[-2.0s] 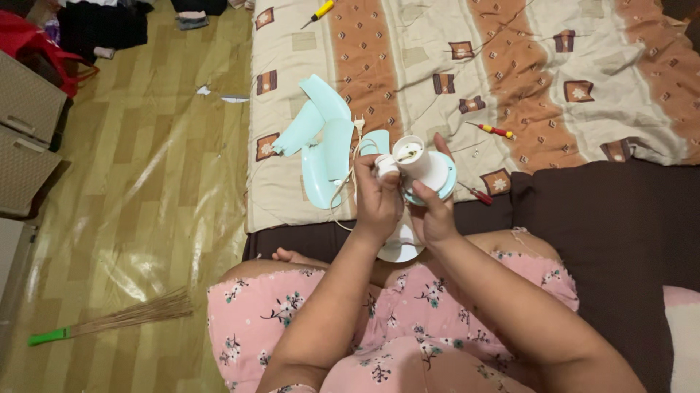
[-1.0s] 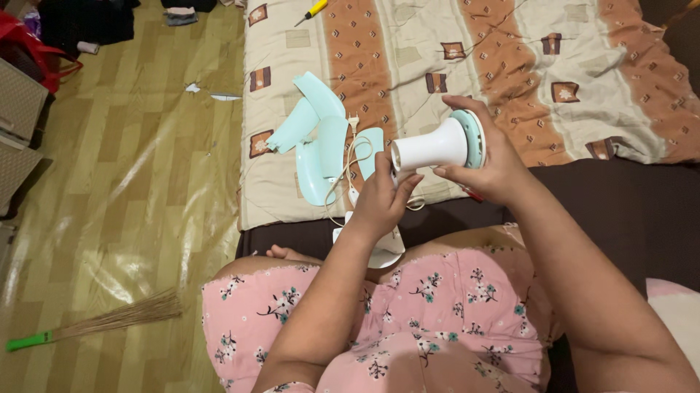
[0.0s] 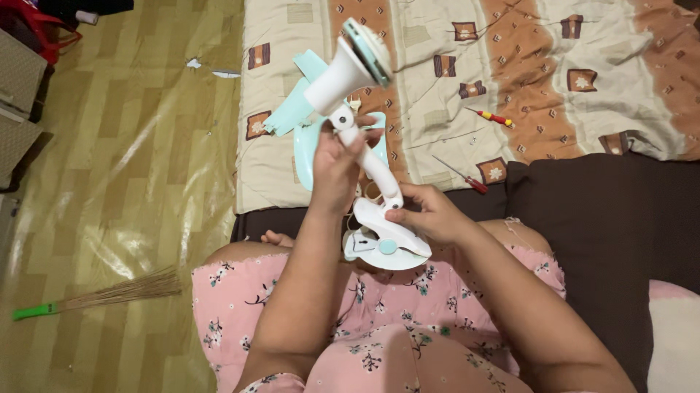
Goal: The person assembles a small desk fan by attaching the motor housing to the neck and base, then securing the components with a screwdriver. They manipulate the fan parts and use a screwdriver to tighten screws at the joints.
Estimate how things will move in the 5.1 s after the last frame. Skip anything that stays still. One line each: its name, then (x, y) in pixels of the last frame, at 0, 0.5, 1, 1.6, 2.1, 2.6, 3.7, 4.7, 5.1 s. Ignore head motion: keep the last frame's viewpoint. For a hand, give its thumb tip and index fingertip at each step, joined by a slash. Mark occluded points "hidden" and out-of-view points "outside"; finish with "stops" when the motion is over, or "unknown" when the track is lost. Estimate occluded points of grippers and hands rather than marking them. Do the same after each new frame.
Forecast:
white clip-on desk fan body: (363, 155) (372, 141) (318, 126) (304, 133) (313, 132) (321, 134) stops
left hand: (360, 137)/(350, 112) (398, 153)/(403, 147) (339, 137)/(335, 122) (313, 152)/(320, 143) (331, 148)/(336, 143) (338, 142)/(354, 135) (332, 144)/(351, 136) (323, 144)/(345, 136) (325, 145)/(348, 137)
right hand: (388, 216)/(379, 202) (390, 195)/(402, 175) (429, 159)/(430, 130) (439, 151)/(441, 147) (449, 135)/(454, 129) (392, 193)/(394, 176) (379, 193)/(376, 178) (392, 213)/(369, 188) (397, 201)/(386, 180)

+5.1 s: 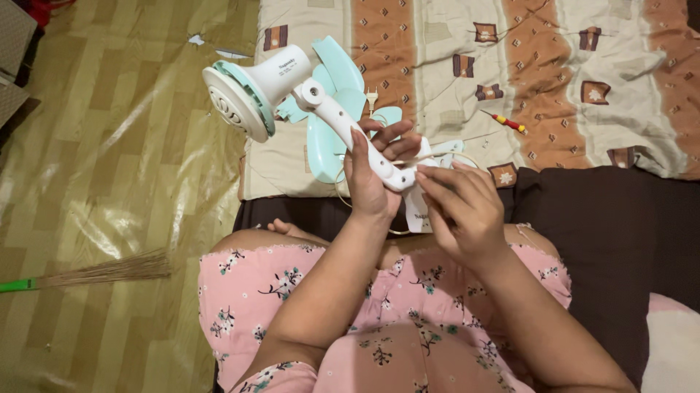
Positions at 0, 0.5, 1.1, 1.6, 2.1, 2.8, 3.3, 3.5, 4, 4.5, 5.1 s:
white clip-on desk fan body: (345, 127) (287, 124) (300, 121) (328, 121) (342, 121) (344, 121) (341, 121) (336, 121) (335, 126) (344, 129) (393, 183)
left hand: (353, 134)/(375, 127) (302, 122)/(317, 112) (302, 126)/(322, 116) (339, 124)/(357, 118) (355, 125)/(374, 118) (356, 127)/(376, 120) (355, 125)/(374, 119) (346, 126)/(368, 116) (339, 138)/(362, 118) (368, 138)/(363, 115) (446, 205)/(463, 173)
right hand: (427, 196)/(421, 174) (345, 252)/(341, 236) (324, 245)/(325, 239) (433, 227)/(425, 222) (414, 167)/(416, 156) (408, 171)/(417, 158) (424, 149)/(429, 132) (430, 199)/(426, 170) (407, 187)/(405, 158) (405, 169)/(417, 147) (442, 191)/(456, 160)

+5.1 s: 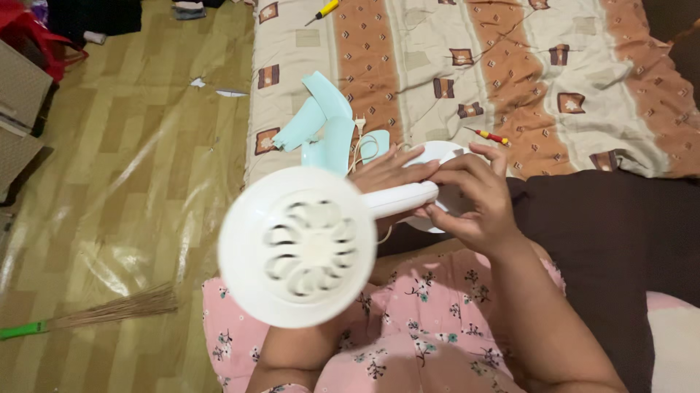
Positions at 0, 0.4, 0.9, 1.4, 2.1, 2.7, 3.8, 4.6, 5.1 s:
white clip-on desk fan body: (377, 204) (363, 201) (382, 192) (331, 175) (323, 162) (326, 167) (333, 178) (333, 181) (330, 187)
long screwdriver with dark red handle: hidden hidden hidden (459, 191) (483, 136) (416, 169) stops
left hand: (428, 222)/(439, 191) (430, 197)/(430, 168) (429, 183)/(426, 164) (381, 160)/(378, 145) (378, 155)/(379, 139) (378, 153)/(380, 140) (371, 149)/(361, 132) (375, 154)/(363, 136) (371, 156)/(362, 140)
right hand: (423, 209)/(433, 180) (432, 202)/(435, 174) (429, 180)/(437, 166) (464, 202)/(478, 192) (489, 155)/(486, 150) (433, 182)/(445, 175) (420, 178)/(428, 179) (421, 185)/(436, 182) (421, 178)/(426, 180)

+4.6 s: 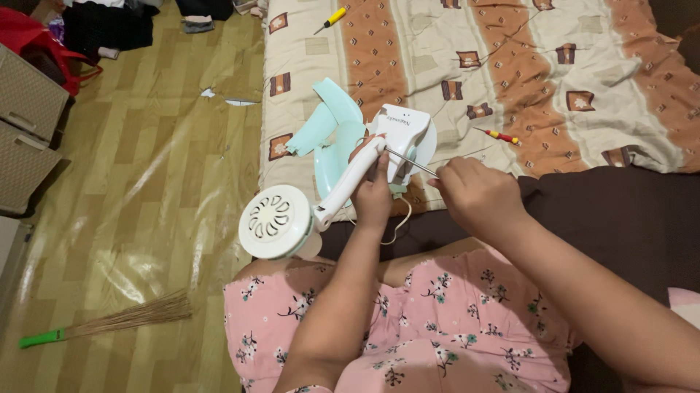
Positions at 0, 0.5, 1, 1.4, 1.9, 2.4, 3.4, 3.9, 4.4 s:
white clip-on desk fan body: (346, 183) (343, 189) (348, 186) (348, 185) (352, 187) (354, 189) (362, 190) (367, 192) (353, 191)
long screwdriver with dark red handle: (427, 170) (427, 173) (428, 172) (424, 166) (432, 174) (430, 173) (447, 172) (436, 179) (437, 181)
left hand: (386, 155)/(375, 138) (383, 158)/(373, 142) (387, 160)/(377, 145) (388, 162)/(380, 147) (388, 161)/(378, 147) (394, 164)/(385, 148) (398, 164)/(388, 148) (402, 167)/(391, 149) (395, 163)/(383, 146)
right hand: (434, 184)/(448, 180) (433, 178)/(438, 179) (432, 174)/(437, 177) (441, 177)/(435, 166) (432, 179)/(437, 179) (430, 179)/(430, 183) (443, 177)/(446, 172) (436, 180)/(430, 187) (435, 205)/(428, 181)

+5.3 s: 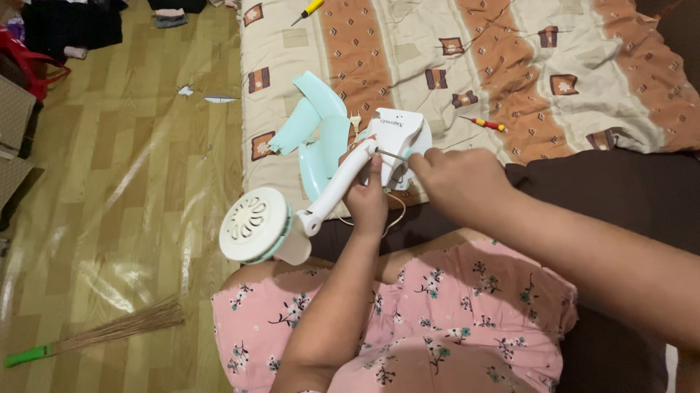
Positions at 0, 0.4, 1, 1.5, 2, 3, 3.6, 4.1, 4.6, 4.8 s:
white clip-on desk fan body: (337, 186) (346, 187) (325, 176) (335, 166) (365, 167) (332, 187) (343, 201) (358, 225) (369, 228) (370, 228)
long screwdriver with dark red handle: (406, 160) (422, 163) (457, 178) (451, 159) (446, 167) stops
left hand: (378, 157)/(367, 143) (381, 159)/(370, 145) (362, 151)/(355, 137) (375, 171)/(386, 175) (406, 190)/(403, 180) (346, 183)/(356, 183) (325, 176)/(341, 158) (354, 187)/(364, 198) (377, 196)/(376, 210) (380, 199)/(378, 214)
right hand: (430, 174)/(429, 166) (424, 167)/(428, 171) (455, 169)/(445, 174) (450, 169)/(453, 150) (444, 161)/(445, 146) (369, 219)/(365, 194) (352, 225)/(339, 214) (455, 159)/(452, 159) (442, 152)/(442, 148) (415, 159)/(413, 152)

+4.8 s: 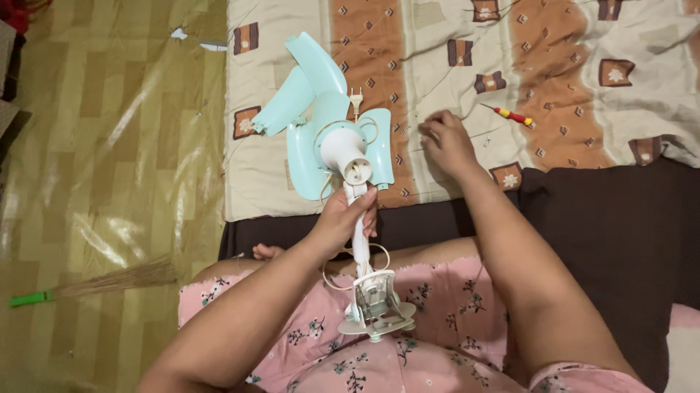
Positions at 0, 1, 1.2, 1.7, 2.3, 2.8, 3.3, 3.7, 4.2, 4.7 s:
small silver screw: hidden hidden hidden (408, 138) (392, 170) (377, 173) (360, 176) (359, 176) (363, 179) (367, 182)
left hand: (372, 193)/(369, 208) (372, 198)/(378, 208) (372, 199)/(379, 209) (363, 191)/(365, 209) (361, 191)/(365, 208) (360, 193)/(366, 208) (367, 197)/(374, 204) (372, 200)/(377, 202) (373, 207)/(382, 199) (376, 208)/(381, 210)
right hand: (428, 138)/(427, 129) (422, 127)/(427, 118) (422, 126)/(427, 125) (410, 125)/(413, 121) (416, 176)/(400, 163) (388, 174)/(385, 166) (366, 179)/(364, 170) (369, 178)/(365, 170) (372, 183)/(379, 163) (374, 186)/(377, 178)

